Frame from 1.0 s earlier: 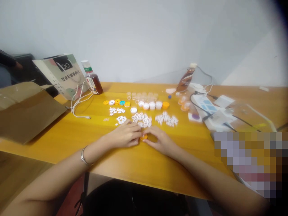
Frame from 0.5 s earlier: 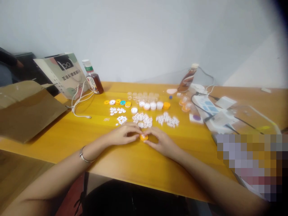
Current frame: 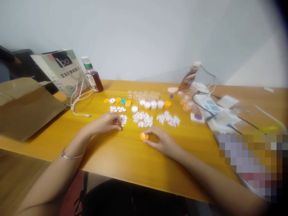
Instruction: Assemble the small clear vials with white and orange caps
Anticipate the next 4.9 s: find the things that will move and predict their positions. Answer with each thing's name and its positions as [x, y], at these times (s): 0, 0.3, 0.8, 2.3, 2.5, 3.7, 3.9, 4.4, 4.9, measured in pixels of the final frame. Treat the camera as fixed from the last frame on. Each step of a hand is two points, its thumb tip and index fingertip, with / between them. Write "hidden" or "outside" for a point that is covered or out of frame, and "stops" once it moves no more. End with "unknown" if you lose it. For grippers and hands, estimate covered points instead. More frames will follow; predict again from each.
small white disc: [117, 123] [117, 123] [117, 123] hidden hidden [144, 138] [146, 136] hidden hidden
left hand: [121, 127]/[121, 125] [120, 128]/[121, 125] [116, 125]/[117, 121] [139, 138]/[143, 139] [140, 141]/[142, 141] [144, 139]/[143, 138] [146, 138]/[144, 139] [144, 139]/[142, 138] [144, 138]/[140, 138]
right hand: [146, 140]/[145, 136] [145, 142]/[145, 136] [148, 141]/[145, 135] [146, 141]/[144, 141] [146, 141]/[145, 140] [147, 141]/[146, 139] [147, 140]/[146, 136] [147, 140]/[147, 141] [147, 140]/[148, 142]

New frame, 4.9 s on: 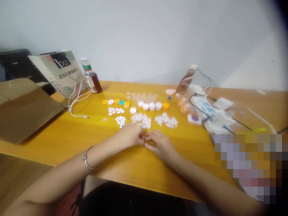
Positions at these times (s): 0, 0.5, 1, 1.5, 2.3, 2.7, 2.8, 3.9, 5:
left hand: [142, 139]/[138, 139] [140, 138]/[138, 138] [139, 140]/[139, 140] [138, 140]/[139, 140] [140, 135]/[142, 133] [142, 137]/[142, 133] [143, 136]/[142, 133] [145, 136]/[143, 137] [142, 133]/[142, 134]
right hand: [145, 142]/[146, 143] [144, 142]/[144, 141] [145, 142]/[144, 142] [144, 142]/[144, 142] [146, 142]/[144, 133] stops

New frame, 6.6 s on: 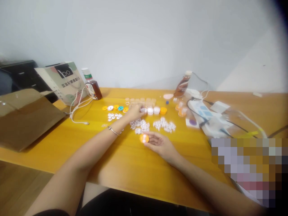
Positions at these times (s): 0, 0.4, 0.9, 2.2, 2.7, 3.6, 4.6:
white cap: [144, 110] [137, 121] [138, 134] [143, 138] [143, 139] stops
left hand: [146, 112]/[144, 109] [134, 122]/[140, 116] [137, 136]/[140, 130] [141, 142]/[147, 136] [141, 142]/[147, 137] [142, 144]/[147, 135] [145, 148]/[149, 139]

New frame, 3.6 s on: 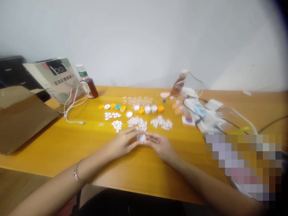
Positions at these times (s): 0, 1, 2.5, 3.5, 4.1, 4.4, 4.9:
white cap: [142, 138] [143, 140] [144, 146] stops
small white plastic peg: hidden hidden hidden [148, 131] [144, 136] stops
white plastic insert: hidden hidden hidden [132, 123] [138, 126] [142, 131] [143, 132]
left hand: [141, 143]/[145, 134] [144, 146]/[148, 137] [135, 131]/[138, 128] [132, 125]/[133, 125] [137, 126]/[138, 125] [140, 131]/[143, 129] [140, 132]/[144, 128]
right hand: [144, 142]/[141, 134] [145, 141]/[144, 134] [156, 127]/[156, 129] [148, 133]/[150, 130] [147, 135]/[148, 134] [146, 135]/[145, 133] [145, 136]/[143, 134]

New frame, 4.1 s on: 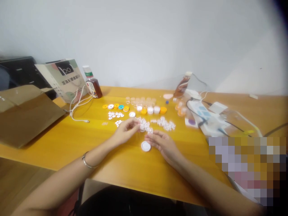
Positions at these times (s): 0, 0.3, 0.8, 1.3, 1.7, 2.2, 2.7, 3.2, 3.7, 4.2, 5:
small white plastic peg: [147, 136] [147, 135] [147, 135] [148, 135] [146, 135] [147, 135] [146, 134] [146, 134] [151, 129] [150, 133] [146, 137]
white plastic insert: [141, 126] [145, 131] [145, 132] [145, 132] [145, 133] [146, 133] [146, 132] [145, 133] [151, 128] [149, 132] [145, 136]
left hand: [140, 126]/[141, 125] [142, 131]/[145, 129] [143, 132]/[146, 128] [145, 136]/[146, 129] [143, 138]/[147, 130] [144, 138]/[148, 130] [145, 133]/[145, 132] [146, 135]/[147, 132] [140, 129]/[145, 125] [142, 133]/[143, 134] [139, 130]/[137, 131]
right hand: [149, 135]/[150, 134] [148, 135]/[147, 133] [147, 135]/[145, 134] [148, 135]/[146, 134] [147, 138]/[145, 135] [147, 137]/[146, 135] [146, 137]/[145, 137] [146, 138]/[145, 137] [150, 132]/[152, 130] [149, 133]/[154, 134] [145, 141]/[150, 142]

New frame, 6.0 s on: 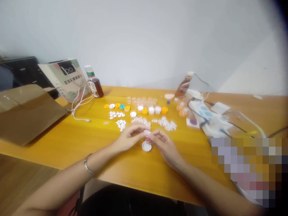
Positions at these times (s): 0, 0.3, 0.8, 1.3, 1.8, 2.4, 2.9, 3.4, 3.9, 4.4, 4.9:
white cap: [147, 146] [147, 146] [147, 146] [147, 146] [147, 145] [146, 140] [146, 141] [147, 137] [149, 138] [149, 129] [151, 129]
small white plastic peg: [148, 133] [147, 135] [147, 136] [148, 136] [145, 136] [146, 138] [146, 138] [147, 134] [148, 135] [149, 125] hidden
white plastic insert: [147, 133] [146, 134] [146, 136] [147, 135] [145, 136] [146, 137] [145, 138] [147, 133] [148, 134] [149, 125] hidden
white plastic insert: [146, 133] [144, 134] [145, 136] [146, 135] [144, 136] [145, 137] [144, 138] [146, 133] [147, 134] [147, 125] hidden
clear vial: hidden hidden hidden hidden hidden hidden hidden hidden [136, 102] [140, 107] [147, 118]
left hand: [146, 134]/[149, 130] [145, 138]/[150, 132] [146, 138]/[148, 134] [148, 136]/[148, 134] [144, 137]/[148, 135] [146, 139]/[150, 137] [147, 139]/[148, 139] [140, 114]/[140, 113] [139, 104]/[136, 103] [142, 105]/[139, 103] [147, 120]/[147, 114]
right hand: [150, 135]/[151, 137] [149, 136]/[150, 138] [149, 137]/[151, 138] [149, 134]/[151, 139] [146, 149]/[147, 140] [144, 144]/[144, 139] [144, 145]/[144, 139] [146, 140]/[146, 134] [147, 143]/[148, 135] [148, 131]/[146, 123] [150, 131]/[150, 126]

